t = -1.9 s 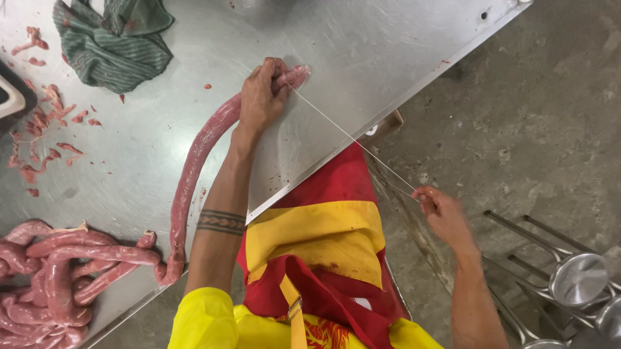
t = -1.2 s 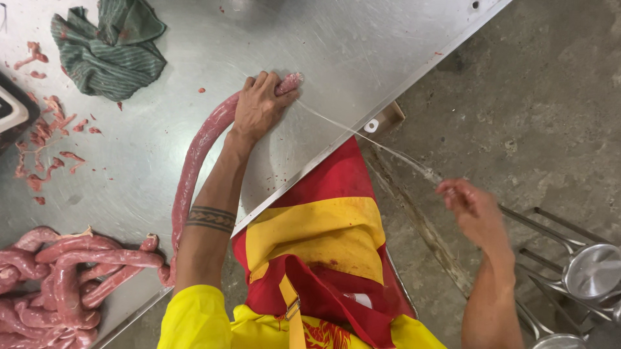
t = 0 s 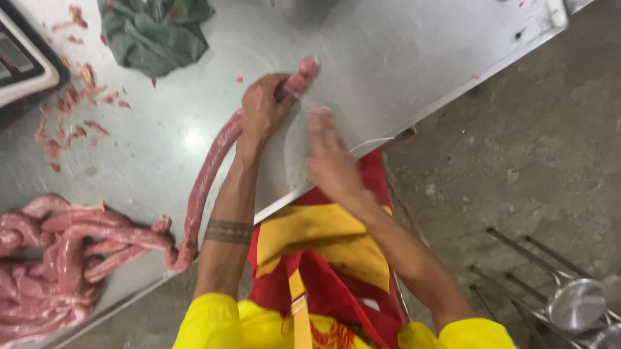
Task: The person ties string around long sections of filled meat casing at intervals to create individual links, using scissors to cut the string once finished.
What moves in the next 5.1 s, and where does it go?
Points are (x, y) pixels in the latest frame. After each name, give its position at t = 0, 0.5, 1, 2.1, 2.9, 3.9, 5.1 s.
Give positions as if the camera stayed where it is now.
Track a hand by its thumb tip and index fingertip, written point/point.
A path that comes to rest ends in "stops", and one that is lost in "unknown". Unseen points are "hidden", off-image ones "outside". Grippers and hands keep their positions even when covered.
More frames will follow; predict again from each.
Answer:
long filled sausage casing: (223, 141) (218, 140) (220, 138) (218, 153) (217, 165) (210, 186) (206, 171)
white string: (312, 107) (361, 156) (371, 160) (332, 147) (383, 120) (360, 103) (366, 174)
left hand: (293, 93)/(288, 78) (288, 103)/(313, 90) (296, 103)/(307, 98) (277, 96)/(272, 82) (279, 121)/(286, 117) (271, 120)/(252, 79) (271, 115)/(267, 111)
right hand: (313, 160)/(319, 116) (438, 206)/(430, 200) (455, 238)/(442, 226) (386, 208)/(380, 197) (517, 124)/(527, 104) (392, 56)/(413, 19) (460, 232)/(457, 221)

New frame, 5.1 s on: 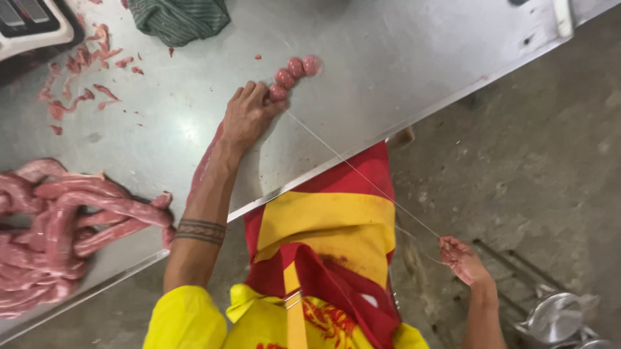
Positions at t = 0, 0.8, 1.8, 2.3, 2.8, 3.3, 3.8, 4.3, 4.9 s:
long filled sausage casing: (213, 147) (215, 154) (209, 160) (201, 177) (205, 180) (206, 174) (204, 176) (214, 167) (204, 168)
white string: (363, 176) (309, 145) (381, 128) (373, 179) (340, 99) (350, 174) (376, 138) (334, 134) (349, 119)
left hand: (283, 101)/(280, 97) (262, 100)/(254, 88) (267, 117)/(274, 112) (259, 105)/(263, 101) (255, 124)/(225, 88) (242, 113)/(233, 103) (253, 135)/(264, 120) (250, 126)/(247, 114) (260, 120)/(258, 127)
right hand: (448, 240)/(446, 229) (355, 197)/(351, 169) (500, 145)/(506, 119) (482, 297)/(469, 286) (388, 85)/(400, 53) (457, 255)/(443, 244) (521, 187)/(542, 175) (279, 156)/(255, 120) (527, 174)/(549, 155)

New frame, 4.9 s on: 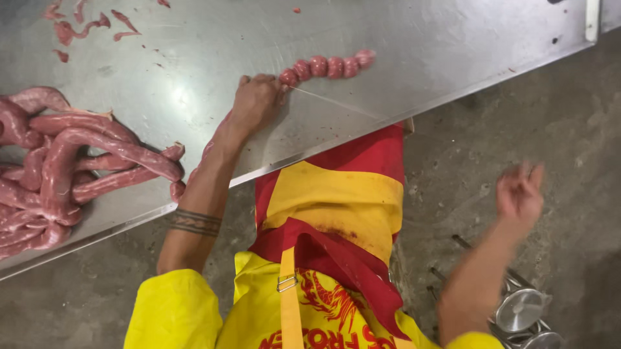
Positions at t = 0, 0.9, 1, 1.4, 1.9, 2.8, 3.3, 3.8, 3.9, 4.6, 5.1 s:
long filled sausage casing: (215, 138) (231, 145) (228, 148) (282, 94) (222, 149) (228, 146) (216, 163) (212, 169) (258, 114) (282, 111) (209, 162)
white string: (359, 111) (391, 156) (385, 154) (343, 136) (385, 168) (376, 164) (358, 109) (349, 164) (360, 163) (358, 176) (356, 182)
left hand: (280, 97)/(276, 103) (286, 104)/(285, 106) (283, 111)/(284, 107) (274, 107)/(271, 99) (279, 100)/(294, 84) (278, 101)/(292, 87) (275, 89)/(255, 60) (270, 89)/(261, 64) (270, 84)/(264, 65) (273, 84)/(270, 85) (271, 88)/(263, 78)
right hand: (521, 181)/(540, 167) (491, 218)/(485, 218) (484, 185)/(486, 180) (359, 80)/(357, 59) (476, 244)/(466, 241) (462, 228)/(457, 223) (405, 81)/(430, 41) (445, 246)/(426, 217) (467, 266)/(451, 250) (294, 142)/(289, 127) (452, 255)/(448, 244)

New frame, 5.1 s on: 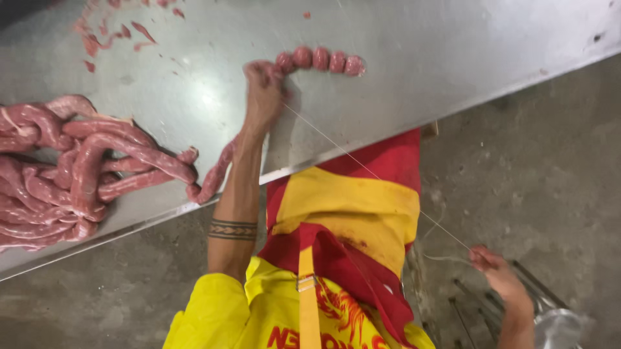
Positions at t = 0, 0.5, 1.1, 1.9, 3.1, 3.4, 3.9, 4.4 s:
long filled sausage casing: (230, 150) (268, 123) (305, 88) (300, 50) (297, 63) (313, 56) (293, 62) (296, 73)
white string: (376, 176) (379, 128) (379, 128) (379, 128) (403, 99) (410, 92) (430, 144) (449, 75)
left hand: (293, 77)/(286, 66) (188, 192)/(189, 153) (157, 161)/(134, 156) (204, 125)/(188, 127) (233, 147)/(223, 143) (298, 115)/(300, 92) (373, 45)/(389, 34) (371, 55)/(378, 6)

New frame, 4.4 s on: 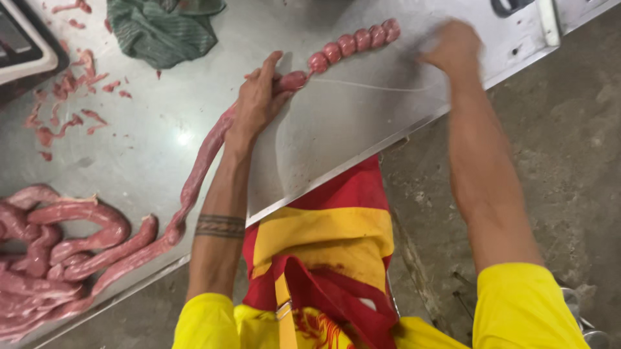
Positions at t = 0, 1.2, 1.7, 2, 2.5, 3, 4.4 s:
long filled sausage casing: (221, 126) (215, 145) (209, 118) (203, 117) (188, 165) (199, 147) (200, 144)
white string: (378, 88) (376, 90) (325, 170) (341, 172) (365, 106) (306, 155) (307, 135)
left hand: (289, 94)/(278, 51) (278, 105)/(287, 80) (276, 87)/(285, 84) (273, 88)/(282, 86) (261, 106)/(271, 71) (253, 88)/(242, 71) (275, 114)/(270, 84)
right hand: (410, 54)/(428, 36) (447, 53)/(478, 21) (451, 283)/(441, 273) (437, 298)/(431, 295) (549, 139)/(559, 120) (354, 223)/(341, 182) (325, 165)/(330, 143)

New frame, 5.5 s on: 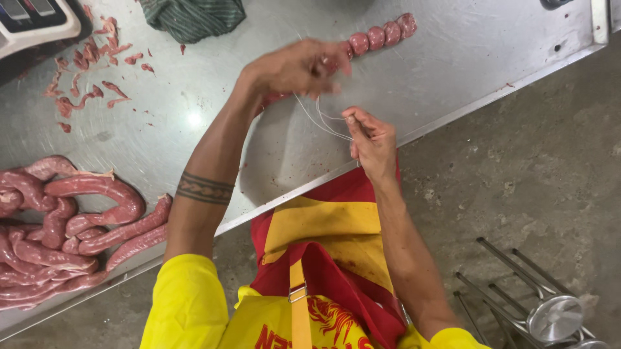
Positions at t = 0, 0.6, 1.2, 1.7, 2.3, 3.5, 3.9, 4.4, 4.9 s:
long filled sausage casing: (269, 101) (269, 101) (260, 97) (249, 109) (219, 141) (224, 129) (222, 144) (217, 156) (215, 147)
white string: (322, 124) (316, 88) (306, 99) (286, 115) (380, 154) (395, 152) (391, 80) (373, 158) (370, 186)
left hand: (339, 85)/(344, 78) (276, 26)/(279, 29) (273, 79)/(265, 69) (261, 72)/(263, 64) (286, 112)/(301, 105) (288, 86)/(300, 81) (281, 96)/(259, 50) (265, 82)/(259, 68) (279, 97)/(294, 87)
right hand: (348, 120)/(343, 115) (315, 112)/(312, 104) (308, 129)/(304, 122) (294, 144)/(288, 144) (520, 266)/(512, 259) (539, 257)/(538, 244) (430, 57)/(448, 40) (477, 241)/(465, 226) (505, 343)/(499, 335)

